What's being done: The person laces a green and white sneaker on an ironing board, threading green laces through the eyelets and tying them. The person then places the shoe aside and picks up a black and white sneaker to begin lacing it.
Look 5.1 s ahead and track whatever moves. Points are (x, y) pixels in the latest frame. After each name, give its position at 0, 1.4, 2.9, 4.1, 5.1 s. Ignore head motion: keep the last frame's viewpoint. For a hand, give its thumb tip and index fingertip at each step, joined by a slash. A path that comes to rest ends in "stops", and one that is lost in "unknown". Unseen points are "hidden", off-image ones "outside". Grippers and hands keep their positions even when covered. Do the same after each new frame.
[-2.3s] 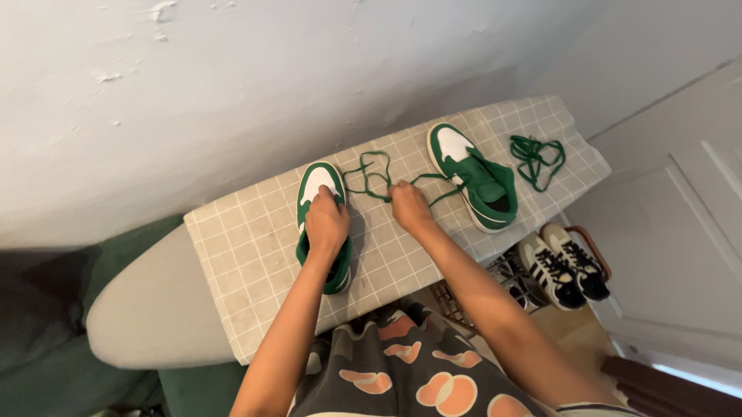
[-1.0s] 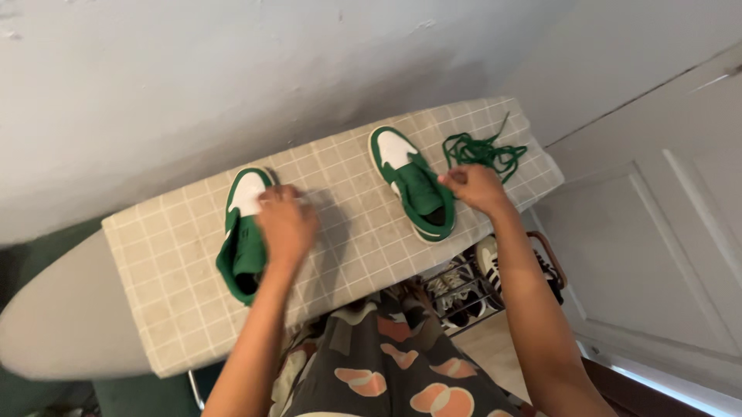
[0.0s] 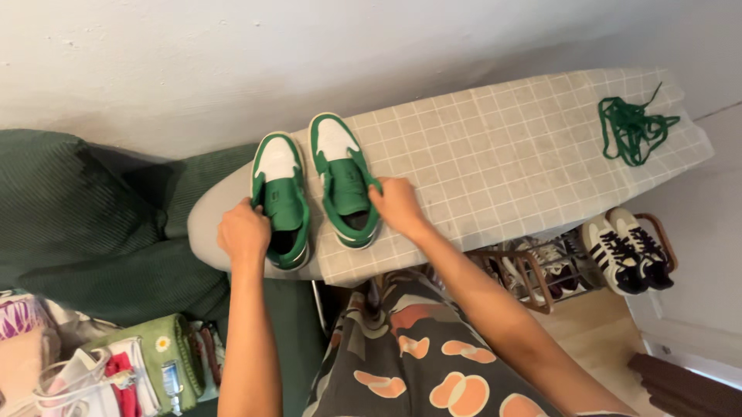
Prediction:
green and white sneaker: (281, 199) hidden outside stops
green and white sneaker: (344, 180) hidden outside stops
black and white sneaker: (639, 248) (382, 188) (301, 230) (305, 213) (309, 212)
black and white sneaker: (612, 255) (612, 255) (260, 256) (197, 265) (197, 265)
black shoelace: (641, 243) (641, 243) (310, 210) (295, 202) (298, 195)
left hand: (260, 207)/(254, 205) (353, 263)/(348, 246) (270, 272)/(243, 230) (291, 225)/(285, 222) (317, 209)/(315, 201)
right hand: (370, 186)/(374, 190) (405, 221)/(406, 209) (314, 243)/(324, 242) (341, 189)/(342, 194) (331, 211)/(338, 204)

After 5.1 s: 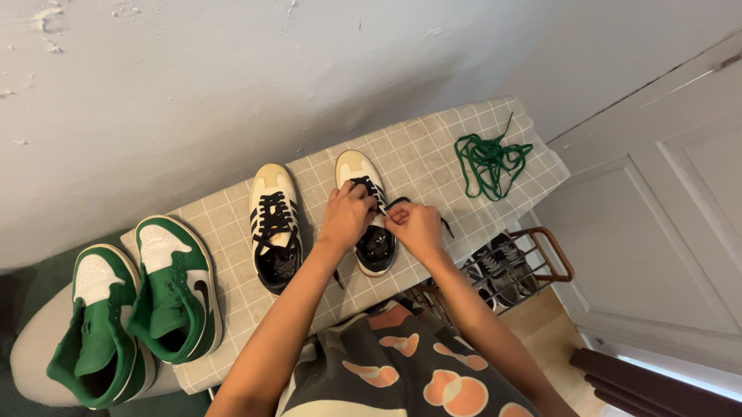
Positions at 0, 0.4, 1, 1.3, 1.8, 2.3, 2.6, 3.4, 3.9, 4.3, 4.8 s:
left hand: (373, 214)/(373, 206) (346, 198)/(344, 198) (308, 185)/(309, 196) (319, 189)/(318, 199) (317, 186)/(310, 190) (357, 221)/(344, 212) (351, 222)/(343, 212) (352, 219)/(345, 215) (359, 214)/(351, 202) (369, 206)/(370, 199) (338, 188)/(338, 191)
right hand: (384, 219)/(391, 215) (387, 216)/(396, 215) (385, 217)/(392, 217) (385, 217)/(393, 217) (384, 215)/(392, 214) (359, 216)/(361, 209) (383, 206)/(384, 203) (382, 204)/(382, 204) (426, 186)/(434, 169) (378, 215)/(387, 212) (382, 217)/(390, 216)

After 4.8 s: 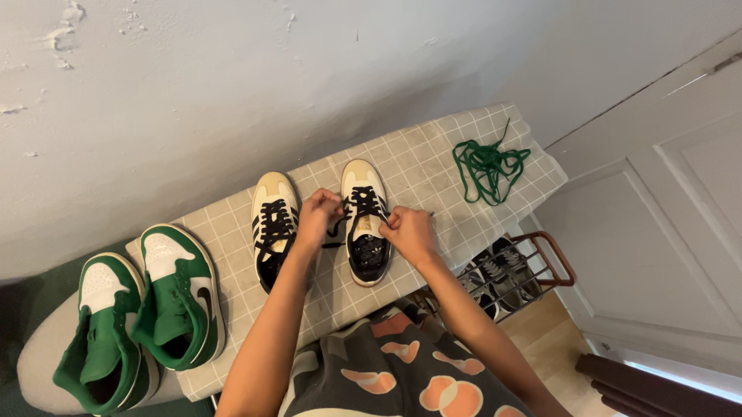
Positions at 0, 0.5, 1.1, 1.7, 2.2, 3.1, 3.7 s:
left hand: (339, 197)/(339, 199) (363, 219)/(362, 212) (352, 200)/(354, 198) (362, 219)/(362, 209) (347, 211)/(342, 211) (355, 224)/(346, 218) (357, 225)/(350, 218)
right hand: (382, 224)/(390, 224) (381, 226)/(389, 225) (384, 223)/(393, 223) (383, 224)/(393, 223) (381, 224)/(391, 225) (393, 204)/(396, 199) (361, 220)/(363, 213)

